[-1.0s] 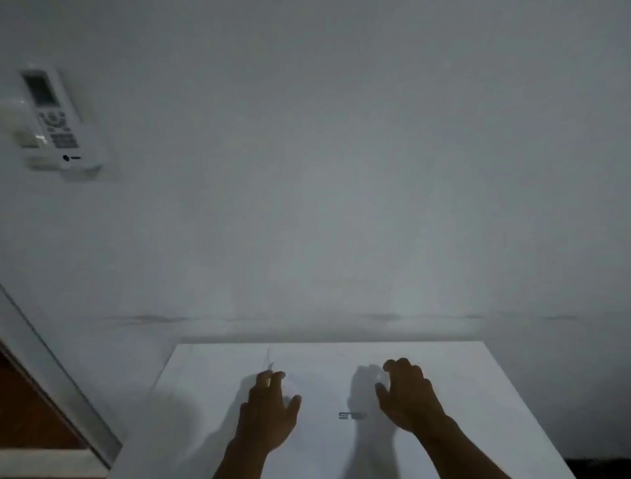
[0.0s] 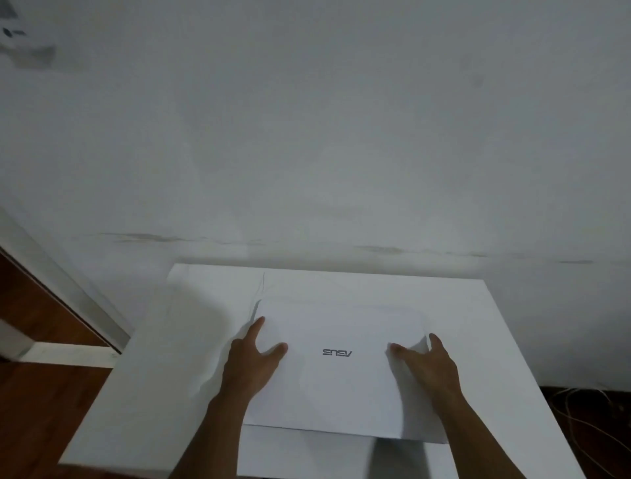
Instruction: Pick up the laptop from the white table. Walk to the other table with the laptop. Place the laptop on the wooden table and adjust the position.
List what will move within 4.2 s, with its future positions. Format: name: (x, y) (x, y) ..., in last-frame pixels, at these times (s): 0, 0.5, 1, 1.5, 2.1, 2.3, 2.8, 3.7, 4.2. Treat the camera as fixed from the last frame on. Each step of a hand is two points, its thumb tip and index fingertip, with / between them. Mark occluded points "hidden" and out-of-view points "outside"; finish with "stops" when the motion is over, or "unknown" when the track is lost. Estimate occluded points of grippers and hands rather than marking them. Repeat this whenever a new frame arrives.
white ASUS laptop: (339, 363) (383, 413) outside hidden hidden hidden hidden hidden hidden
left hand: (286, 343)/(261, 319) (333, 367)/(316, 329) outside unknown
right hand: (392, 346)/(425, 338) (454, 431)/(491, 403) outside unknown

